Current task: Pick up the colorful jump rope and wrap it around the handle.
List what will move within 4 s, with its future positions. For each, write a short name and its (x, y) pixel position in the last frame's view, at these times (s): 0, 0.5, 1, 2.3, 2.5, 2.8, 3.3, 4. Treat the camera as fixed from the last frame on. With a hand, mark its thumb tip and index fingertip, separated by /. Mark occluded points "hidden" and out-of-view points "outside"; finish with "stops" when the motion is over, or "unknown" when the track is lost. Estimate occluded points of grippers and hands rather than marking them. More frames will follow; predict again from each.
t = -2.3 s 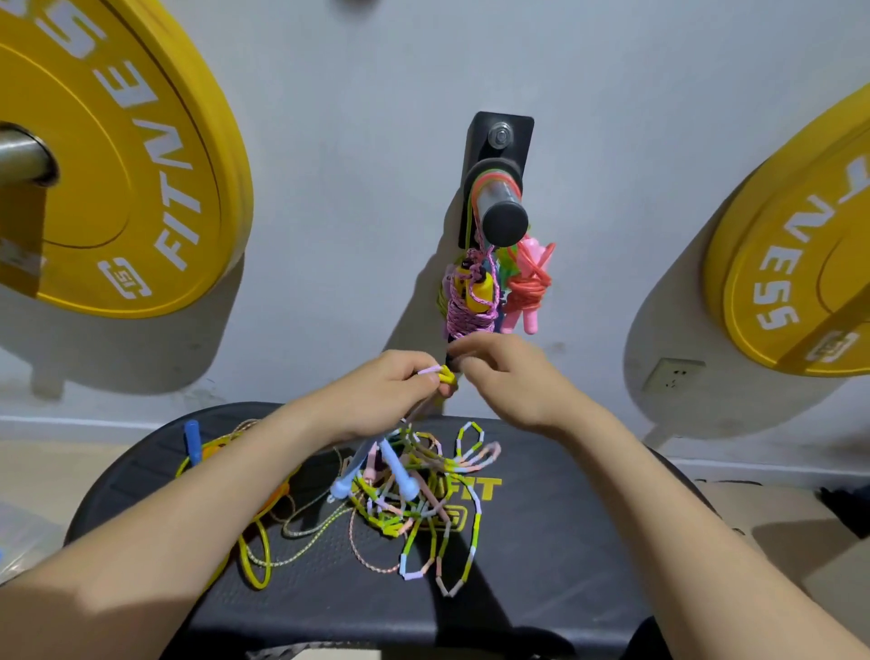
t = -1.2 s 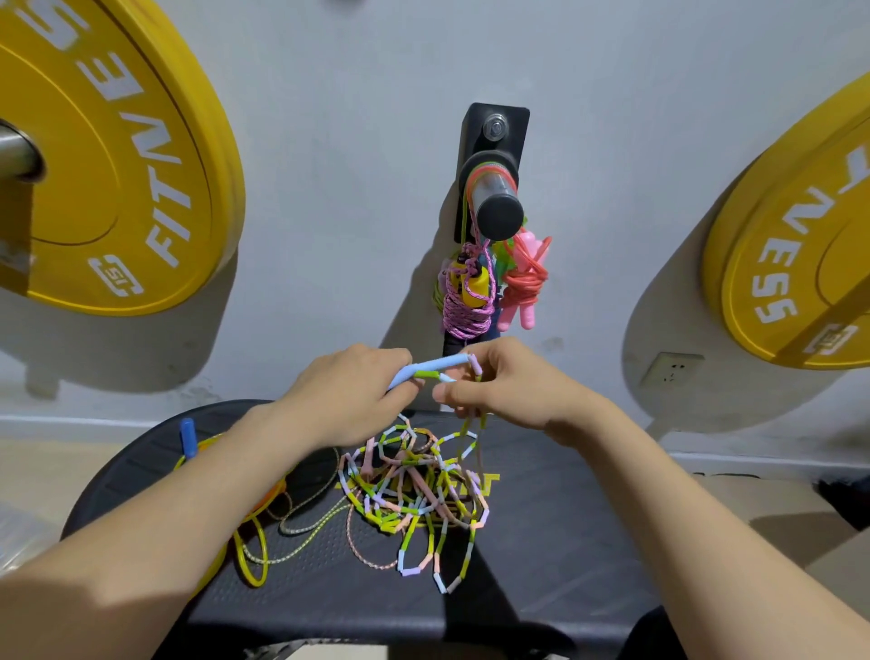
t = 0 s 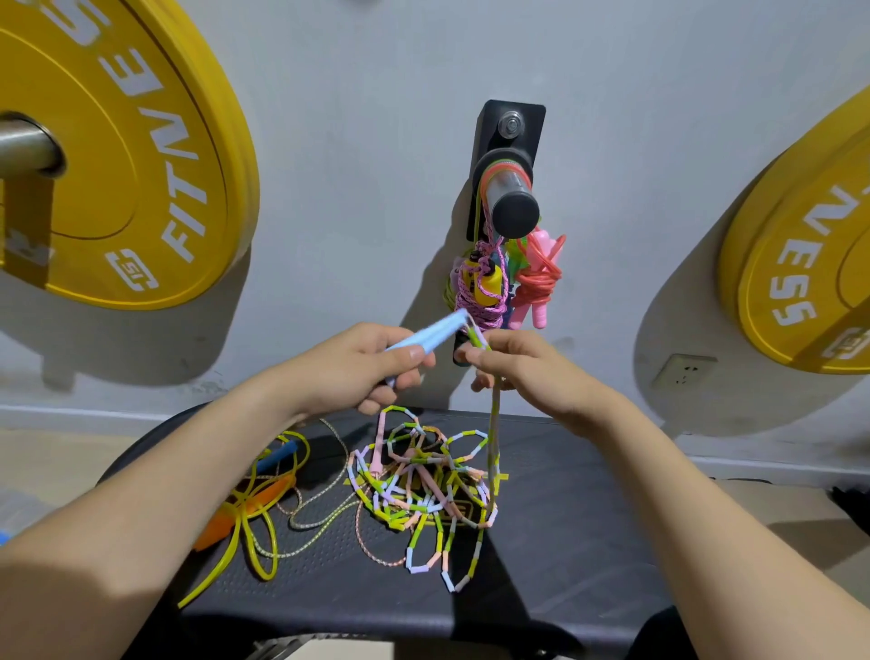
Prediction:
beaded jump rope with light blue handles: (442, 347) (413, 323) (429, 420) (420, 367) (446, 377) (469, 404) (431, 334) (459, 397)
left hand: (420, 351)/(431, 367) (370, 329)/(388, 332) (419, 431)/(426, 409) (408, 361)/(405, 361) (428, 369)/(440, 379) (448, 398)/(465, 407) (401, 326)/(391, 329) (435, 394)/(455, 388)
right hand: (470, 352)/(465, 366) (478, 348)/(489, 358) (437, 398)/(428, 409) (420, 377)/(447, 400) (457, 328)/(468, 351) (467, 352)/(477, 356) (431, 415)/(418, 434) (453, 349)/(492, 365)

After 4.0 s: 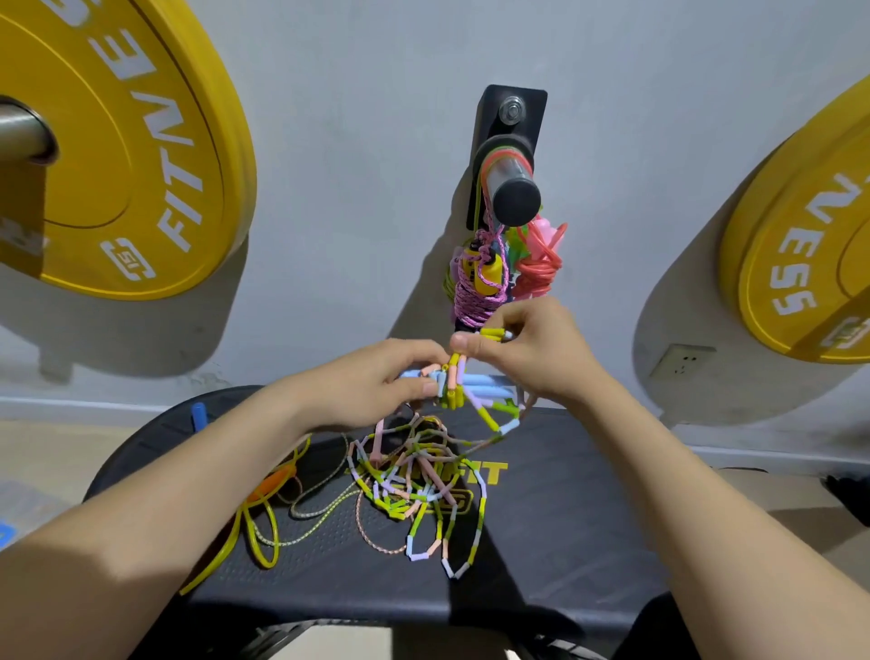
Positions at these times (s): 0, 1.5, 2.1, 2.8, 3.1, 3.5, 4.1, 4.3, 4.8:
beaded jump rope with light blue handles: (459, 386) (451, 360) (417, 374) (421, 311) (424, 322) (420, 341) (434, 341) (425, 336) (422, 344)
left hand: (435, 383)/(455, 378) (447, 390)/(474, 320) (381, 373)/(425, 359) (425, 292)/(434, 285) (434, 316)/(413, 316) (436, 323)/(438, 330) (464, 359)/(465, 311) (458, 341)/(448, 317) (439, 327)/(451, 317)
right hand: (453, 338)/(492, 354) (461, 352)/(485, 394) (436, 382)/(456, 402) (465, 356)/(458, 343) (477, 331)/(447, 332) (475, 306)/(494, 341) (507, 286)/(493, 313) (527, 269)/(493, 311) (467, 306)/(458, 323)

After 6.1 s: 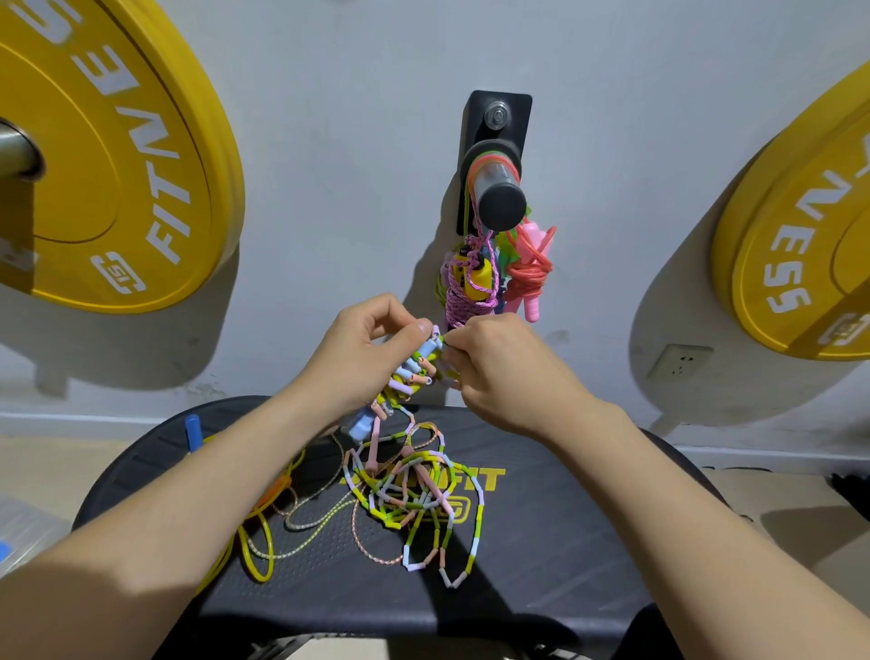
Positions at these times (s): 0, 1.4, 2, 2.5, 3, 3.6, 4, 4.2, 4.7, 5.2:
beaded jump rope with light blue handles: (405, 374) (414, 362) (400, 354) (419, 380) (415, 397) (416, 381) (425, 400) (423, 400) (446, 380) (449, 345)
left hand: (426, 322)/(421, 338) (433, 349)/(462, 307) (423, 322)/(414, 311) (408, 322)/(425, 333) (406, 322)/(396, 364) (422, 313)/(421, 342) (417, 292)/(421, 311) (417, 296)/(419, 312) (389, 288)/(393, 303) (407, 260)/(417, 282)
right hand: (465, 358)/(480, 374) (444, 332)/(447, 333) (433, 323)/(425, 307) (431, 331)/(429, 325) (423, 350)/(433, 354) (431, 350)/(439, 352) (404, 341)/(405, 360) (405, 345)/(394, 369) (421, 339)/(431, 377) (445, 339)/(451, 322)

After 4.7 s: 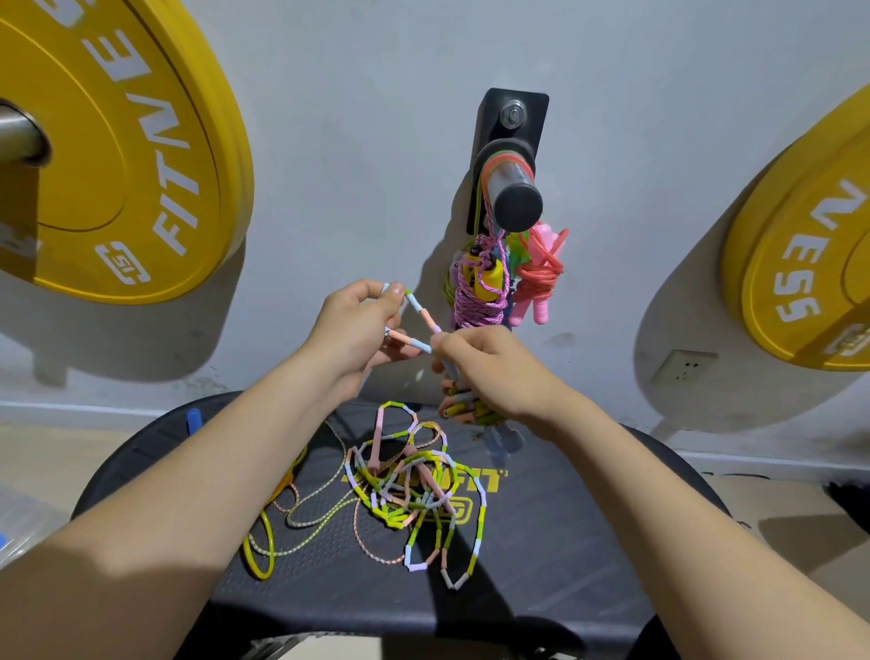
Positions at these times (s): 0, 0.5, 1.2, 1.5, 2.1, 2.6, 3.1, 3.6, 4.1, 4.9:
beaded jump rope with light blue handles: (455, 381) (460, 346) (517, 285) (519, 274) (512, 257) (522, 268) stops
beaded jump rope with pink handles: (411, 490) (411, 490) (411, 490) (411, 490) (411, 490) (411, 490) (404, 488) (405, 490) (440, 442) (490, 470)
left hand: (400, 286)/(404, 301) (420, 258)/(429, 281) (457, 248)/(494, 192) (473, 235)/(494, 176) (467, 248)/(486, 173) (394, 375)/(406, 377) (355, 566)/(387, 546) (319, 558)/(318, 555) (332, 537)/(308, 499) (455, 514)/(455, 552)
right hand: (432, 339)/(441, 378) (457, 339)/(463, 323) (556, 199)/(560, 217) (565, 215)/(555, 220) (510, 244)/(523, 203) (449, 367)/(448, 368) (431, 496)/(434, 477) (443, 519)/(434, 509) (477, 345)/(480, 367) (682, 319)/(650, 337)

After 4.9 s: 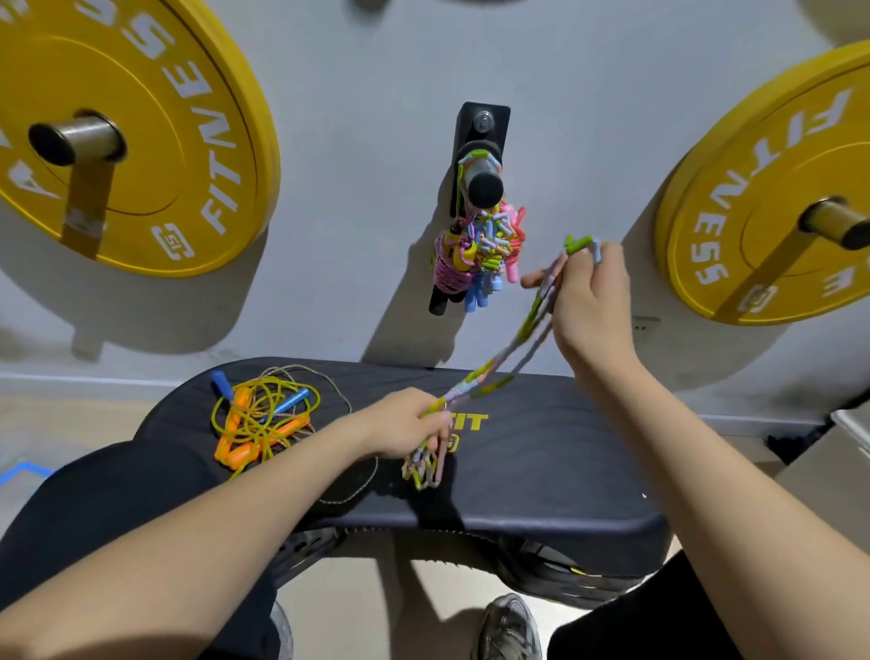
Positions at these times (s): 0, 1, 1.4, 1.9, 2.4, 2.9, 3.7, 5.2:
beaded jump rope with pink handles: (469, 388) (424, 396) (447, 402) (414, 399) (420, 381) (417, 388) (420, 396) (414, 443)
left hand: (442, 414)/(443, 439) (394, 310)/(402, 322) (496, 398)/(493, 386) (452, 325)/(454, 343) (456, 252)/(466, 257) (461, 284)/(479, 266) (471, 278)/(472, 285) (381, 460)/(362, 472)
right hand: (584, 254)/(565, 266) (537, 239)/(525, 256) (505, 231)/(485, 249) (553, 310)/(541, 286) (468, 311)/(459, 327) (460, 291)/(450, 312) (469, 335)/(466, 345) (469, 401)/(474, 392)

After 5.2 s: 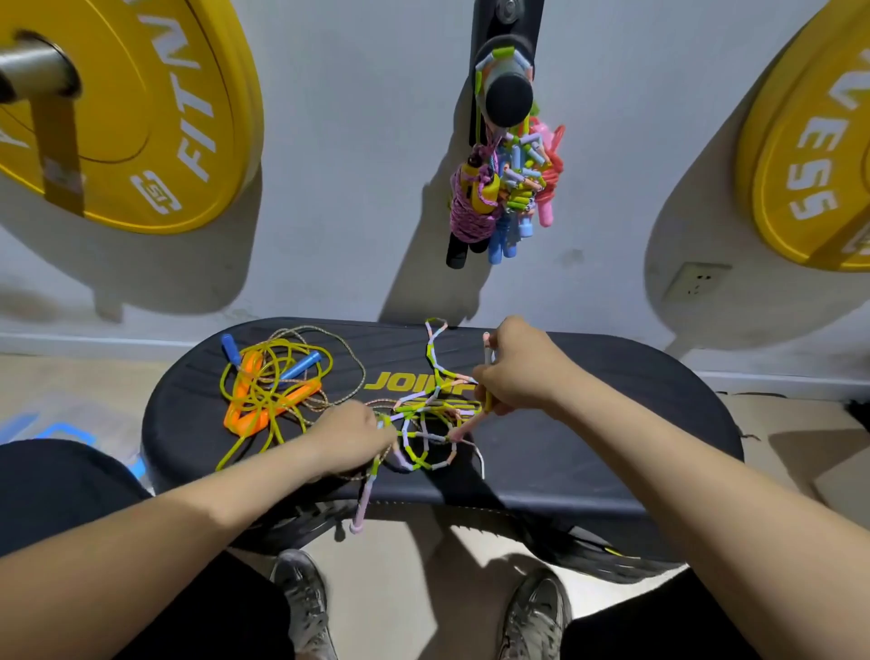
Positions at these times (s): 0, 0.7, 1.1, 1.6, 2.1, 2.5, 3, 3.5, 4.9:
beaded jump rope with pink handles: (428, 415) (417, 368) (419, 342) (437, 324) (444, 300) (432, 262) (433, 344) (473, 304) (434, 246)
left hand: (391, 435)/(369, 448) (429, 326)/(456, 304) (416, 289)/(420, 271) (409, 291)/(407, 295) (431, 295)/(428, 303) (397, 239)/(411, 244) (421, 344)/(425, 324) (452, 301)/(457, 306) (413, 248)/(406, 243)
right hand: (489, 371)/(494, 361) (459, 286)/(464, 277) (427, 267)/(435, 293) (446, 253)/(452, 276) (492, 245)/(481, 260) (478, 296)/(479, 319) (442, 328)/(452, 338) (482, 263)/(495, 296) (451, 282)/(452, 334)

